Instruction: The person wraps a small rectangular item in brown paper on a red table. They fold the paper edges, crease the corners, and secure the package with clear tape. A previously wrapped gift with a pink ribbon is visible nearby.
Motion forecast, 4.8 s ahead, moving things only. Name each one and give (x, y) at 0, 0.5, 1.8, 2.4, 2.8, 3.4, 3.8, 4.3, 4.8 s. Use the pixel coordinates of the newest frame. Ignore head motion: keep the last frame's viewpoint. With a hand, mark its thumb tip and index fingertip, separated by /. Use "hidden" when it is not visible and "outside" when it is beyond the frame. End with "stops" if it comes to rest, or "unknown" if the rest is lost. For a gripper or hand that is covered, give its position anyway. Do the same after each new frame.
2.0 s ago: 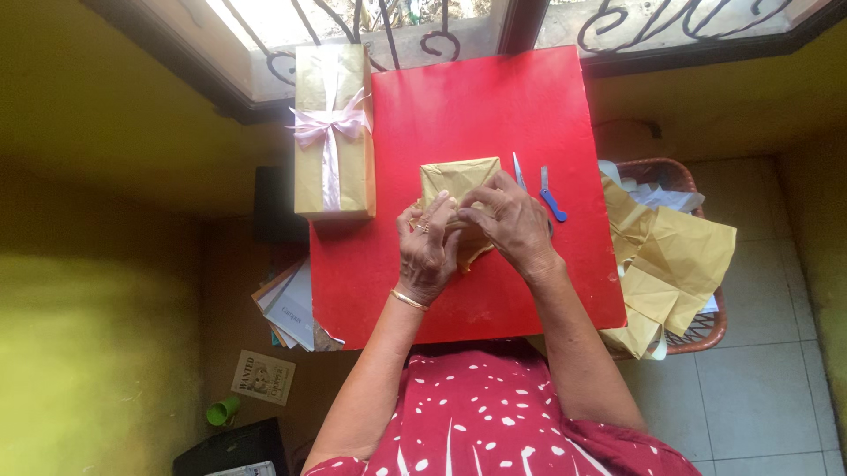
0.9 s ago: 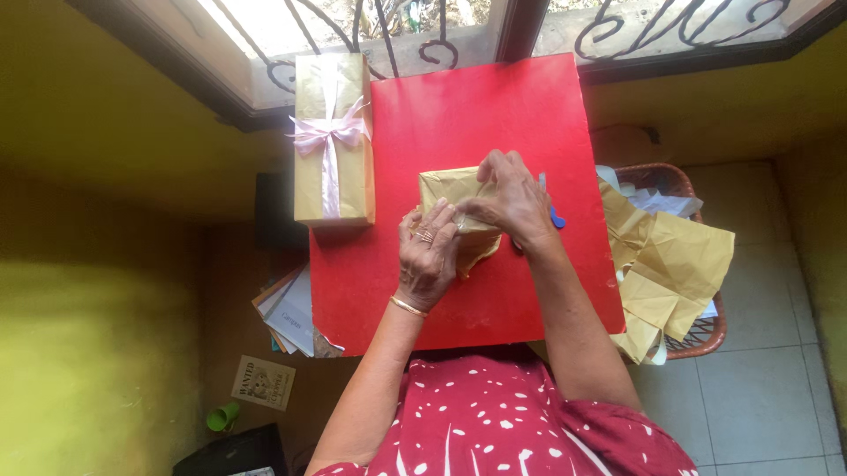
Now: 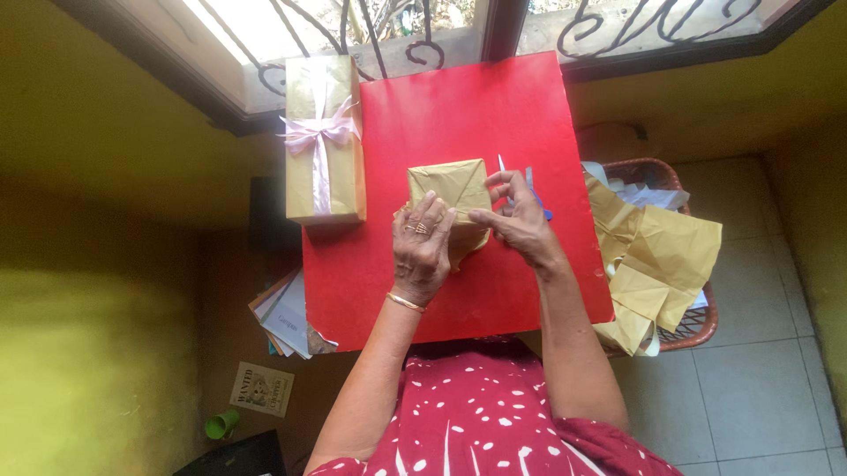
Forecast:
left hand: (441, 229)/(453, 210) (450, 211)/(439, 172) (437, 213)/(408, 191) (441, 194)/(426, 163) (414, 213)/(403, 201) (447, 188)/(428, 150) (442, 202)/(404, 170) (471, 243)/(423, 204) (422, 232)/(434, 200)
right hand: (472, 214)/(491, 186) (439, 224)/(450, 177) (474, 185)/(489, 178) (460, 247)/(499, 191) (485, 216)/(497, 172) (461, 247)/(488, 257) (494, 200)/(520, 196) (491, 196)/(495, 193) (496, 164)/(496, 166)

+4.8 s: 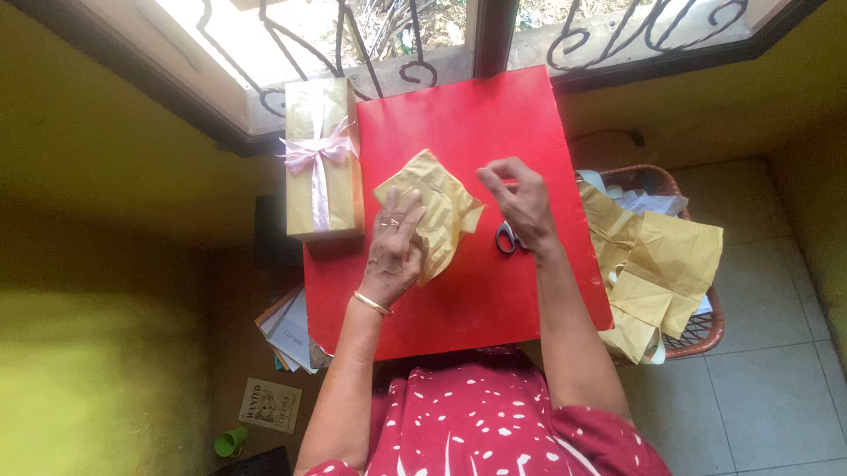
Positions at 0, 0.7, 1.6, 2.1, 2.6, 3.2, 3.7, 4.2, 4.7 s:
small box in brown wrapping paper: (429, 209) (443, 218) (439, 213) (445, 214) (440, 211) (441, 215) (448, 216) (453, 209) (445, 204)
left hand: (414, 240)/(424, 208) (441, 216)/(439, 197) (414, 213)/(429, 209) (413, 213)/(430, 208) (454, 227)/(453, 211) (457, 223)/(452, 211) (473, 256)/(441, 196) (447, 257)/(438, 219) (456, 252)/(458, 227)
right hand: (482, 172)/(483, 175) (456, 198)/(479, 193) (426, 257)/(408, 242) (439, 280)/(429, 276) (494, 246)/(497, 225) (475, 266)/(474, 265) (472, 280)/(476, 270) (487, 209)/(492, 185) (450, 218)/(479, 178)

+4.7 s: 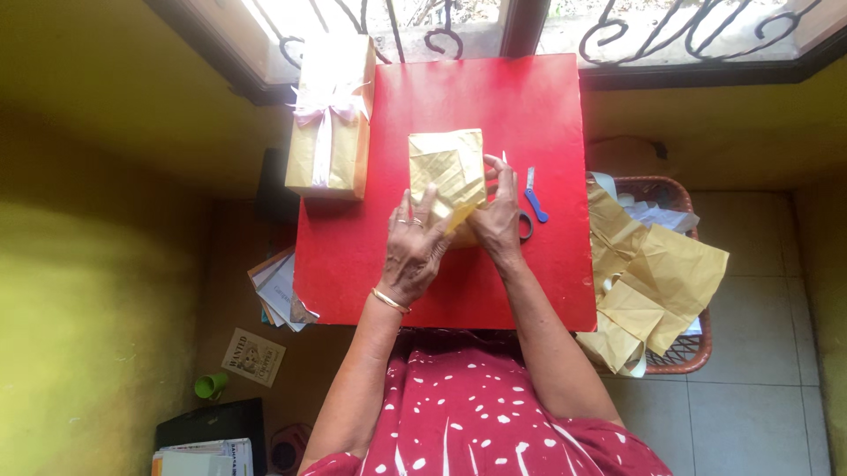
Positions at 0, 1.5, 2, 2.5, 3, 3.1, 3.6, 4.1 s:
small box in brown wrapping paper: (447, 182) (450, 195) (447, 191) (455, 188) (449, 186) (446, 190) (446, 196) (448, 208)
left hand: (452, 233)/(457, 207) (449, 221)/(416, 155) (454, 188)/(423, 159) (444, 183)/(411, 149) (425, 181)/(405, 163) (427, 194)/(405, 193) (430, 198)/(424, 184) (437, 216)/(447, 182)
right hand: (451, 198)/(487, 161) (469, 207)/(495, 146) (480, 199)/(483, 148) (480, 187)/(491, 172) (475, 212)/(489, 183) (481, 201)/(505, 177) (480, 186)/(481, 178) (458, 191)/(456, 175)

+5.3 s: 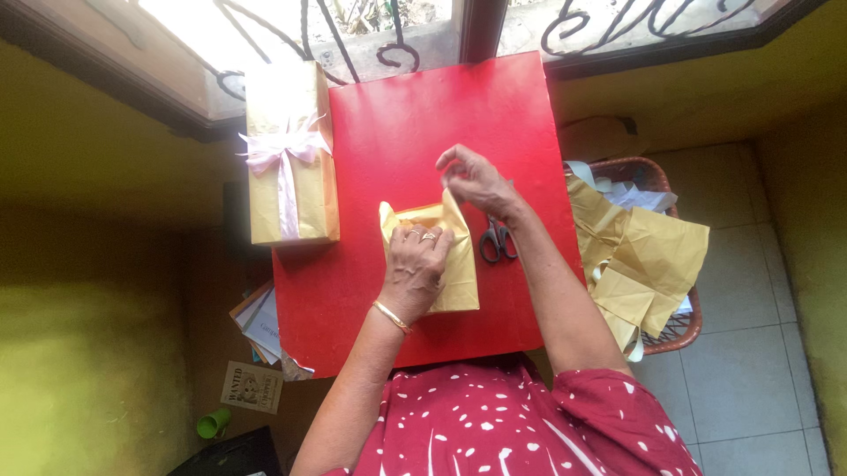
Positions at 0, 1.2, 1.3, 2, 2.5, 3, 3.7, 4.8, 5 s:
small box in brown wrapping paper: (434, 255) (442, 256) (441, 256) (441, 257) (440, 261) (440, 262) (441, 270) (453, 269) (453, 267)
left hand: (438, 248)/(448, 236) (442, 246)/(446, 245) (443, 246)/(446, 245) (444, 252)/(445, 251) (447, 253)/(447, 250) (441, 250)/(447, 239) (421, 238)/(403, 232) (420, 254)/(423, 239) (419, 257)/(425, 238)
right hand: (450, 184)/(441, 169) (468, 190)/(464, 186) (463, 177)/(459, 173) (469, 199)/(466, 199) (449, 191)/(480, 165) (449, 181)/(449, 155) (441, 255)/(434, 242) (392, 209)/(433, 211) (412, 203)/(423, 211)

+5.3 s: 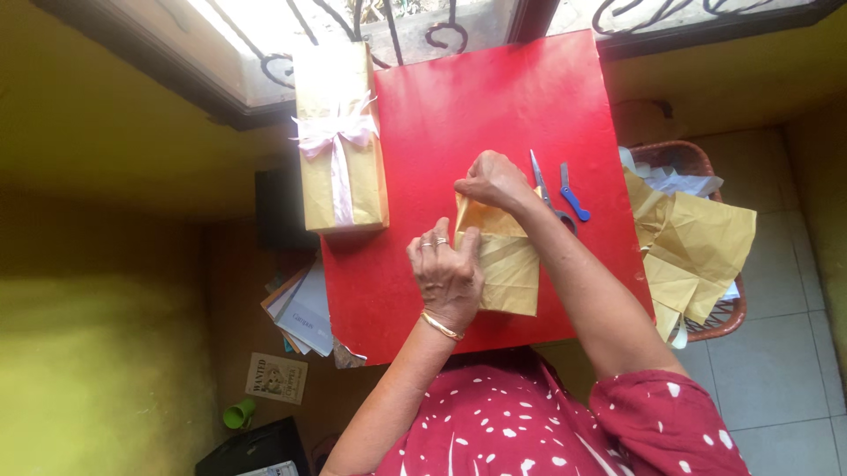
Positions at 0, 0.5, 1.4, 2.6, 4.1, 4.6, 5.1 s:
left hand: (469, 243)/(468, 229) (467, 236)/(421, 211) (470, 243)/(472, 239) (471, 245)/(474, 239) (464, 245)/(458, 236) (461, 239)/(462, 238) (470, 249)/(472, 243)
right hand: (464, 185)/(480, 196) (484, 235)/(493, 225) (487, 239)/(485, 231) (468, 209)/(457, 181) (484, 246)/(484, 243) (482, 237)/(489, 237) (480, 254)/(482, 244)

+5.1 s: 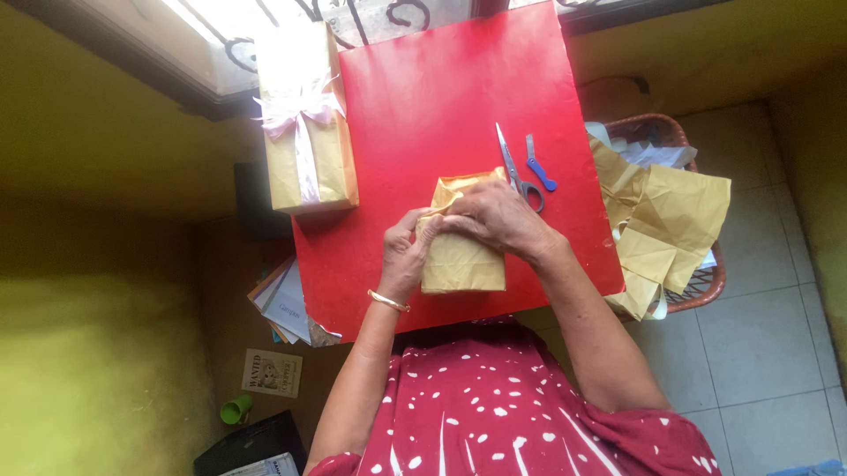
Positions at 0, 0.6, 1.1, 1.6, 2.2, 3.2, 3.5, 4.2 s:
small box in brown wrapping paper: (464, 237) (454, 220) (454, 205) (451, 205) (453, 206) (456, 207) (456, 208) (455, 216)
left hand: (438, 220)/(441, 214) (419, 201)/(425, 201) (420, 185)/(423, 178) (416, 198)/(435, 184) (417, 202)/(438, 183) (420, 207)/(445, 182) (421, 204)/(442, 180) (432, 194)/(437, 205)
right hand: (446, 222)/(448, 213) (465, 215)/(497, 193) (448, 184)/(464, 176) (499, 151)/(495, 143) (472, 157)/(479, 169) (457, 118)/(472, 126) (468, 173)/(497, 199) (470, 169)/(492, 195)

